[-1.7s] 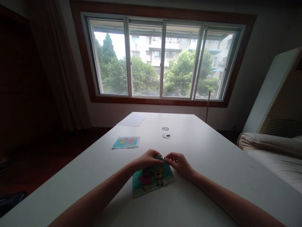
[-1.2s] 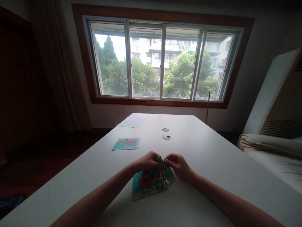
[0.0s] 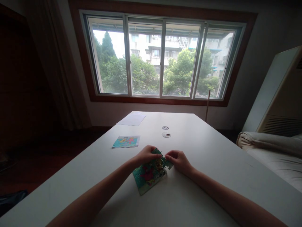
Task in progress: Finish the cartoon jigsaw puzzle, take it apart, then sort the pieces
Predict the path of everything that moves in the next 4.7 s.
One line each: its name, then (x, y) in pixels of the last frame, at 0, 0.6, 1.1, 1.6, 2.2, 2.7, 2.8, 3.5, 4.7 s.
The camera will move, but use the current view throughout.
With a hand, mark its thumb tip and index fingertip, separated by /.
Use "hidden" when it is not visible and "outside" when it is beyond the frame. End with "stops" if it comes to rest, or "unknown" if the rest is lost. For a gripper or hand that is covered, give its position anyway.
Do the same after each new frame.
cartoon jigsaw puzzle: (149, 173) (148, 172) (146, 172) (146, 172) (146, 172) (147, 175) (147, 176) (149, 180) (149, 180)
loose jigsaw pieces: (167, 162) (166, 159) (165, 157) (164, 155) (162, 158) (160, 160) (161, 160) (163, 159) (163, 157)
left hand: (162, 156)/(159, 158) (161, 155)/(159, 157) (165, 156)/(165, 154) (163, 150)/(164, 153) (156, 155)/(159, 153) (155, 162)/(155, 156) (155, 162)/(155, 157) (158, 160)/(158, 158) (163, 157)/(162, 155)
right hand: (166, 157)/(166, 157) (169, 157)/(169, 156) (167, 155)/(165, 153) (166, 157)/(166, 153) (169, 158)/(166, 157) (166, 163)/(164, 162) (167, 162)/(164, 159) (167, 161)/(167, 158) (167, 158)/(166, 156)

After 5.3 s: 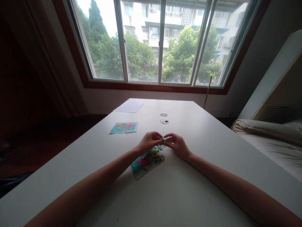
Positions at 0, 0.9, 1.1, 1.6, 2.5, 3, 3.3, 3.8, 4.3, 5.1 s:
left hand: (164, 142)/(163, 140) (156, 140)/(155, 139) (153, 155)/(151, 145) (149, 158)/(147, 145) (163, 141)/(162, 142) (162, 139)/(161, 139) (157, 138)/(156, 136) (152, 163)/(149, 149) (156, 152)/(158, 145) (160, 142)/(158, 144)
right hand: (164, 143)/(164, 138) (168, 141)/(165, 140) (166, 142)/(164, 141) (160, 165)/(160, 158) (165, 141)/(163, 139) (166, 140)/(164, 139) (166, 143)/(163, 141) (161, 150)/(157, 143) (160, 148)/(160, 145) (161, 146)/(160, 143)

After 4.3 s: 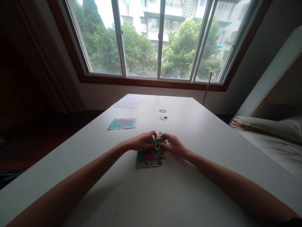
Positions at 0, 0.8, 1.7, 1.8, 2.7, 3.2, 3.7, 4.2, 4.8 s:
cartoon jigsaw puzzle: (149, 154) (146, 155) (147, 158) (148, 159) (148, 157) (140, 158) stops
left hand: (155, 148)/(156, 141) (158, 137)/(156, 140) (151, 154)/(153, 143) (150, 157)/(152, 146) (152, 155)/(153, 149) (147, 155)/(153, 148) (157, 141)/(159, 139) (156, 140)/(159, 138) (159, 136)/(158, 136)
right hand: (159, 144)/(159, 141) (160, 141)/(159, 139) (159, 154)/(158, 145) (159, 159)/(156, 148) (159, 149)/(156, 147) (163, 137)/(161, 135) (164, 135)/(164, 133) stops

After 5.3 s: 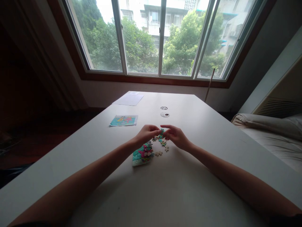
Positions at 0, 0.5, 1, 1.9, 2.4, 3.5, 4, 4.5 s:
cartoon jigsaw puzzle: (143, 154) (143, 154) (143, 154) (142, 156) (144, 158) (146, 159) (154, 158) (154, 156)
left hand: (163, 131)/(161, 136) (160, 133)/(159, 133) (159, 157)/(157, 151) (146, 158)/(147, 154) (150, 153)/(150, 154) (149, 160)/(147, 146) (156, 155)/(156, 144) (157, 148)/(152, 148)
right hand: (164, 134)/(161, 128) (163, 136)/(162, 134) (166, 153)/(165, 148) (169, 137)/(166, 138) (170, 136)/(168, 136) (166, 143)/(162, 144) (160, 147)/(160, 146) (161, 142)/(158, 144)

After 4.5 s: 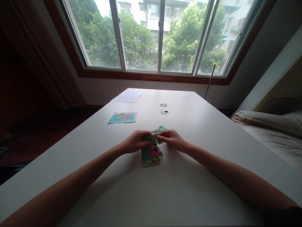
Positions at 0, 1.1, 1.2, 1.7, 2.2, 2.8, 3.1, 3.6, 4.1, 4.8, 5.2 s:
cartoon jigsaw puzzle: (151, 152) (147, 151) (146, 154) (145, 155) (145, 155) (145, 155) (145, 155) (147, 156) (149, 156) (147, 159) (147, 159)
loose jigsaw pieces: (159, 131) (156, 132) stops
left hand: (154, 143)/(150, 144) (153, 140)/(152, 142) (151, 141)/(151, 142) (153, 137)/(152, 139) (152, 133)/(153, 137) (153, 133)/(153, 135) (151, 134)/(147, 136) (144, 154)/(142, 143) (149, 149)/(152, 137) (156, 135)/(154, 137) (157, 135)/(154, 137)
right hand: (158, 138)/(156, 140) (157, 136)/(159, 138) (158, 135)/(160, 137) (155, 137)/(153, 136) (157, 135)/(155, 131) (159, 134)/(158, 131) (160, 136)/(158, 135) (159, 139)/(156, 137) (155, 144)/(155, 143) (157, 135)/(155, 137) (157, 134)/(155, 131)

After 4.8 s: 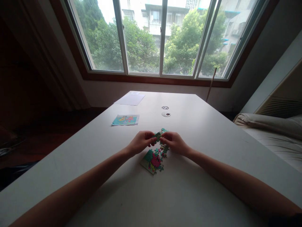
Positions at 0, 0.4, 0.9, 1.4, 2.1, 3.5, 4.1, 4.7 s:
left hand: (160, 139)/(158, 141) (160, 139)/(158, 140) (160, 141)/(158, 139) (156, 139)/(158, 139) (153, 141)/(154, 142) (156, 138)/(155, 140) (156, 137)/(156, 136) (151, 141)/(148, 140)
right hand: (160, 139)/(159, 140) (161, 138)/(159, 135) (161, 135)/(159, 137) (162, 137)/(161, 137) (164, 157)/(159, 153) (161, 141)/(160, 137) (161, 139)/(160, 137) (160, 147)/(158, 145)

